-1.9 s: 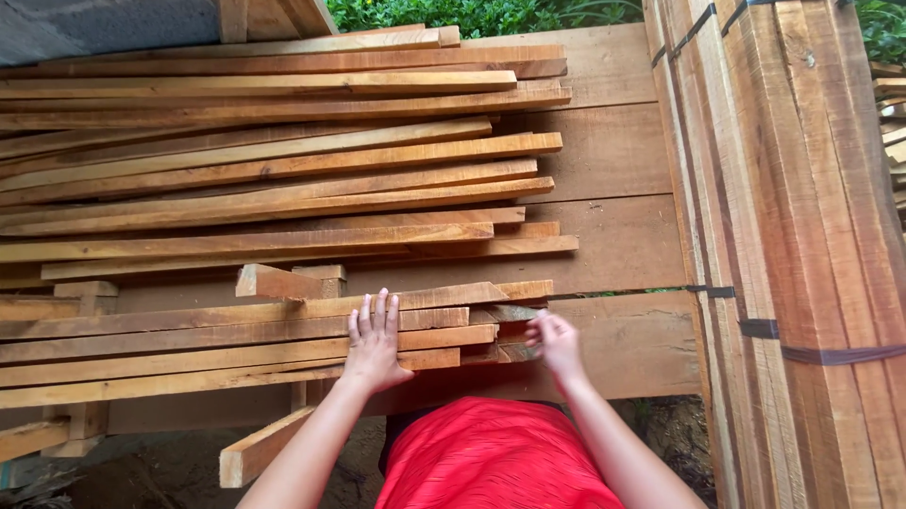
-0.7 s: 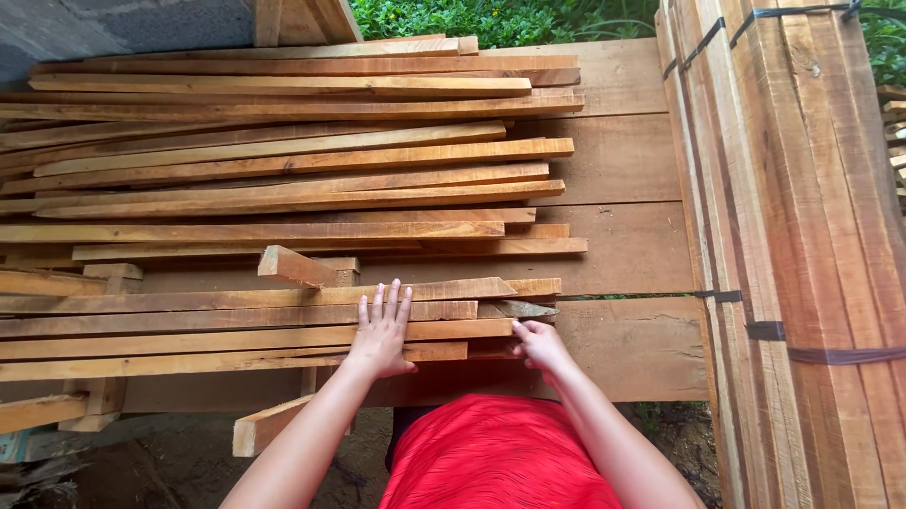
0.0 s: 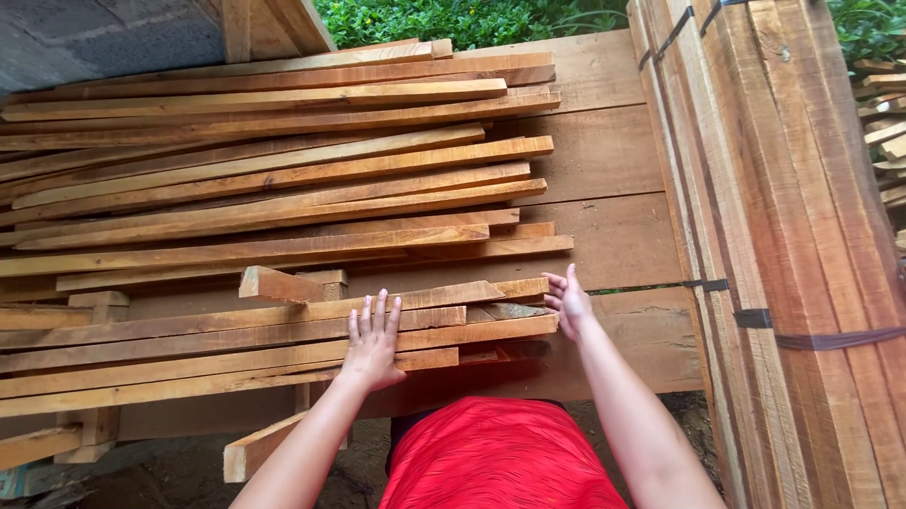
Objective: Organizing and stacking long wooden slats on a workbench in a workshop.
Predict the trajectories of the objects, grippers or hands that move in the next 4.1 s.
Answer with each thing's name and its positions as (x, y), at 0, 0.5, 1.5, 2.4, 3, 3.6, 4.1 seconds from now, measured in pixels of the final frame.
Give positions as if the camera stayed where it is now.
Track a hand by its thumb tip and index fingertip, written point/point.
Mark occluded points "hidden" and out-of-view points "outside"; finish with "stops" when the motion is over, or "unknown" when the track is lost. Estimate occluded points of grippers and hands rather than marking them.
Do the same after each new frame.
right hand: (573, 266)/(542, 273) (566, 295)/(558, 303) (550, 273)/(545, 285) (571, 291)/(561, 312) (494, 355)/(505, 336) (487, 349)/(496, 349) (537, 344)/(539, 341)

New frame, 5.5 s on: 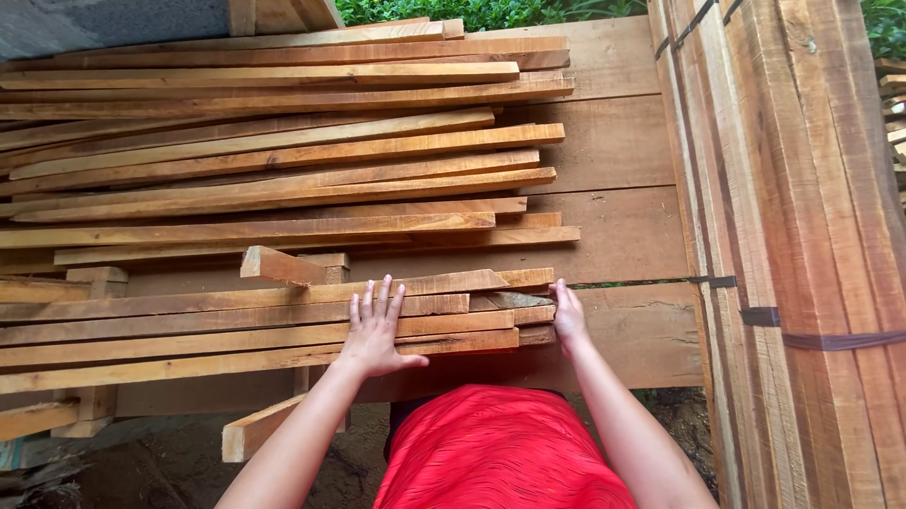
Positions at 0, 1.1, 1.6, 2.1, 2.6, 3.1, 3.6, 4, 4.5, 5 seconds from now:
bundle of long wooden slats: (249, 328) (271, 323) (268, 325) (267, 331) (261, 324) (258, 326) (254, 331) (244, 333) (240, 339) (243, 341)
left hand: (424, 364)/(398, 286) (526, 286)/(517, 262) (517, 286)/(507, 265) (515, 286)/(505, 265) (516, 287)/(506, 266) (515, 286)/(505, 268) (471, 273)/(468, 260) (431, 363)/(423, 299) (428, 370)/(408, 289) (413, 371)/(406, 291)
right hand: (562, 281)/(547, 285) (548, 250)/(524, 261) (541, 250)/(515, 265) (538, 265)/(527, 268) (537, 266)/(529, 272) (536, 252)/(525, 264) (573, 252)/(562, 263) (458, 314)/(470, 300) (446, 365)/(454, 296) (449, 364)/(454, 296)

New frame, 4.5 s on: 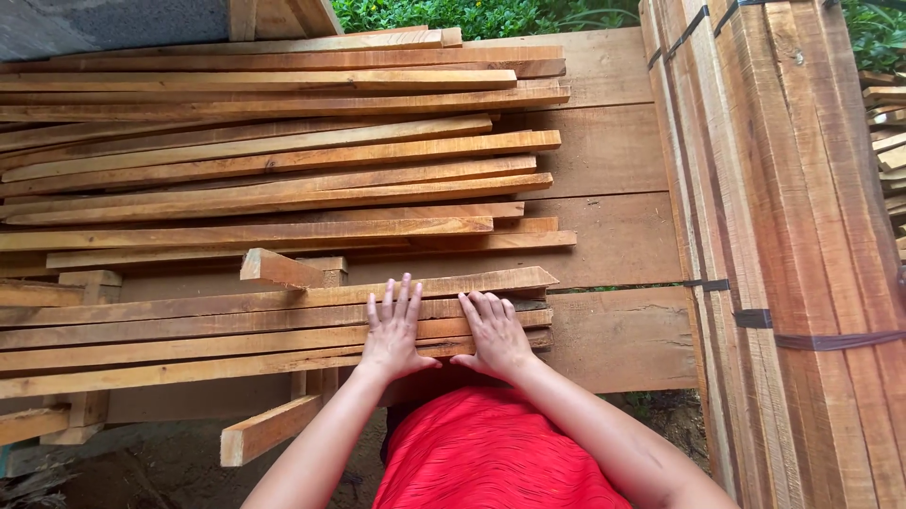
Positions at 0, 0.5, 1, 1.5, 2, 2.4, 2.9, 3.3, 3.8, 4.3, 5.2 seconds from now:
bundle of long wooden slats: (252, 332) (255, 334) (257, 334) (277, 327) (280, 324) (284, 322) (287, 323) (287, 323) (283, 327) (281, 325) (276, 327)
left hand: (437, 366)/(418, 285) (421, 368)/(416, 288) (415, 365)/(415, 288) (420, 363)/(417, 287) (431, 368)/(422, 288) stops
right hand: (456, 361)/(465, 293) (458, 360)/(464, 293) (509, 362)/(514, 292) (583, 269)/(588, 257) (567, 242)/(538, 262) (554, 250)/(526, 261) (551, 252)/(527, 266) (542, 257)/(530, 270) (608, 257)/(601, 269) (610, 253)/(595, 272) (570, 255)/(546, 268)

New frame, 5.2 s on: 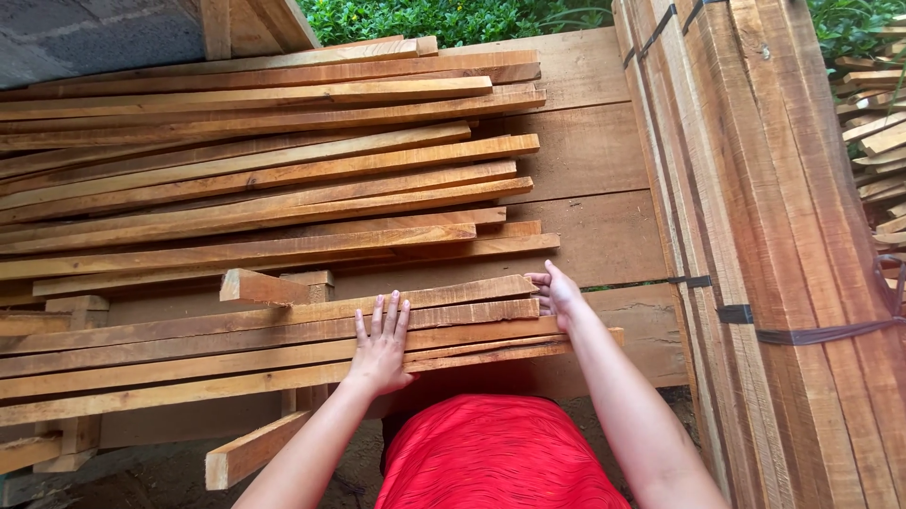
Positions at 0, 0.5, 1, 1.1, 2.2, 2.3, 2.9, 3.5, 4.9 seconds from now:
bundle of long wooden slats: (252, 351) (254, 350) (252, 350) (252, 351) (247, 350) (245, 351) (208, 351) (182, 363) (161, 369)
left hand: (415, 380)/(402, 302) (411, 376)/(404, 303) (408, 374)/(406, 302) (410, 374)/(405, 301) (409, 374)/(403, 300) (407, 374)/(402, 300) (402, 363)/(408, 294) (209, 413)/(175, 343) (163, 405)/(145, 343)
right hand: (548, 262)/(526, 276) (540, 271)/(516, 271) (625, 278)/(609, 287) (623, 282)/(593, 294) (549, 292)/(530, 298) (547, 292)/(531, 297) (393, 368)/(396, 317) (379, 382)/(399, 319) (167, 413)/(197, 332)

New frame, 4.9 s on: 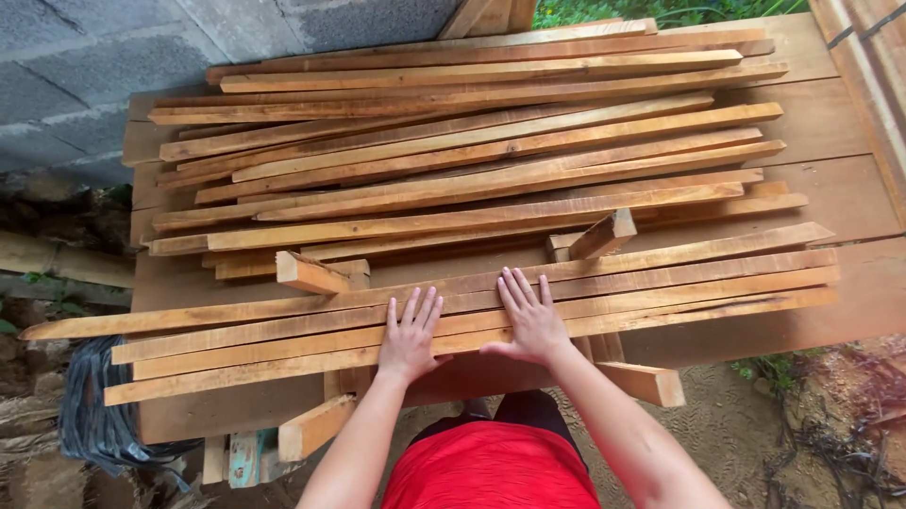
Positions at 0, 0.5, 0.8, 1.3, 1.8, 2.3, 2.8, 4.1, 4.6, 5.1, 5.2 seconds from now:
bundle of long wooden slats: (460, 320) (457, 316) (452, 321) (453, 308) (466, 305) (463, 305) (462, 315) (471, 314) (477, 317) (440, 318) (440, 318)
left hand: (450, 360)/(437, 296) (448, 362)/(442, 301) (450, 366)/(441, 300) (453, 365)/(432, 312) (445, 363)/(433, 308) (436, 360)/(432, 306) (452, 360)/(432, 296) (440, 375)/(434, 369) (388, 336)/(415, 331) (395, 384)/(405, 379) (377, 432)/(389, 426)
right hand: (484, 359)/(503, 280) (468, 312)/(487, 266) (469, 317)/(489, 266) (516, 349)/(537, 293) (518, 354)/(533, 293) (518, 350)/(529, 289) (498, 332)/(519, 268) (530, 353)/(519, 365) (563, 311)/(542, 310) (448, 359)/(445, 378) (399, 364)/(399, 365)

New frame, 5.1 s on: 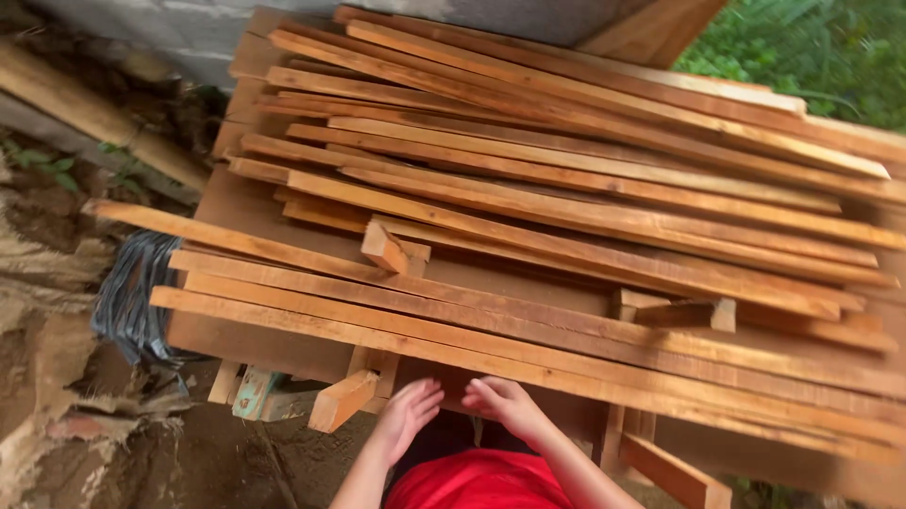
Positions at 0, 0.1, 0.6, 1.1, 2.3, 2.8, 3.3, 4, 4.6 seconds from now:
bundle of long wooden slats: (488, 334) (488, 334) (416, 331) (406, 317) (427, 319) (480, 344) (496, 371) (512, 376) (500, 376)
left hand: (418, 382)/(427, 379) (384, 421)/(396, 418) (269, 320)/(299, 317) (278, 308)/(306, 303) (232, 311)/(267, 302) (339, 330)/(326, 299) (493, 329)/(465, 336) (484, 325)/(467, 328) (518, 358)/(498, 337)
right hand: (481, 380)/(469, 395) (437, 371)/(433, 369) (281, 272)/(330, 269) (274, 273)/(318, 284) (392, 348)/(393, 319) (480, 386)/(524, 325) (532, 347)/(570, 355) (530, 350)/(569, 366) (530, 344)/(539, 348)

